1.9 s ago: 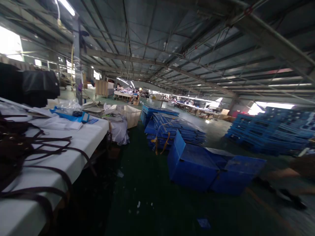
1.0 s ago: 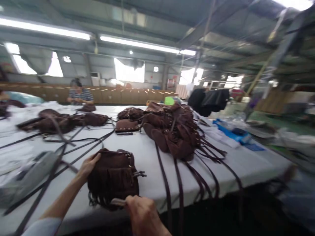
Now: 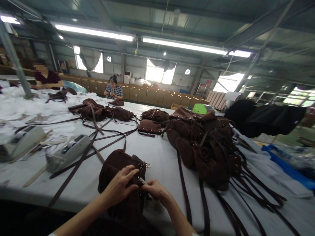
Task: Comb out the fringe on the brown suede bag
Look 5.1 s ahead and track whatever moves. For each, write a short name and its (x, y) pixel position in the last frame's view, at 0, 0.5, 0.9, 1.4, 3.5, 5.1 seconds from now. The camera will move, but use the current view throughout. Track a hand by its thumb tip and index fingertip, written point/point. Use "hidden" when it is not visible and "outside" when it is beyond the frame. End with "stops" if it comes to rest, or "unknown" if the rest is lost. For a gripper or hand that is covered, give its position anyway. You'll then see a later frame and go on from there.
brown suede fringed bag: (122, 184) (122, 183) (121, 180) (120, 181) (120, 190) (115, 165)
small pale comb: (143, 182) (146, 175) (143, 187) (135, 179) (132, 197) hidden
left hand: (134, 183)/(138, 169) (138, 188)/(145, 180) (137, 178)/(138, 185) (127, 193)/(129, 198) (113, 161)/(114, 163) (114, 136)/(114, 140)
right hand: (143, 187)/(146, 191) (145, 181)/(148, 184) (140, 191)/(141, 197) (137, 179)/(134, 178) (136, 196)/(133, 197) unknown

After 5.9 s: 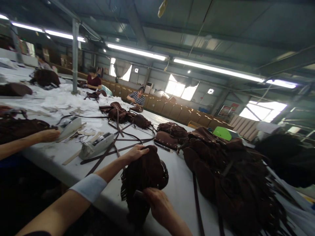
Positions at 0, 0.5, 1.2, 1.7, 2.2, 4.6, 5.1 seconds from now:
brown suede fringed bag: (144, 180) (152, 182) (165, 177) (166, 175) (158, 156) hidden (148, 155)
small pale comb: (140, 195) (148, 211) (181, 174) (158, 201) (190, 199) hidden hidden
left hand: (151, 149)/(151, 154) (155, 153)/(153, 157) (172, 145)/(168, 149) (174, 144)/(169, 147) (171, 129)/(166, 133) unknown
right hand: (150, 196)/(147, 201) (152, 213)/(152, 220) (192, 178)/(186, 176) (175, 214)/(165, 206) (199, 202)/(193, 204) unknown

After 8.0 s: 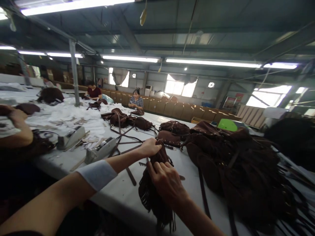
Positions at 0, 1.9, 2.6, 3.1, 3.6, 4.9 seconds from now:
brown suede fringed bag: (157, 184) (151, 183) (150, 175) (150, 169) (152, 168) (142, 171)
small pale comb: (154, 167) (148, 178) (136, 227) (146, 177) (147, 185) (149, 182)
left hand: (161, 146)/(159, 150) (152, 160)/(150, 164) unknown
right hand: (154, 170)/(149, 165) (159, 179)/(151, 174) (147, 222)/(138, 220) (160, 181)/(150, 172) (159, 191)/(147, 182) (152, 181)/(150, 177)

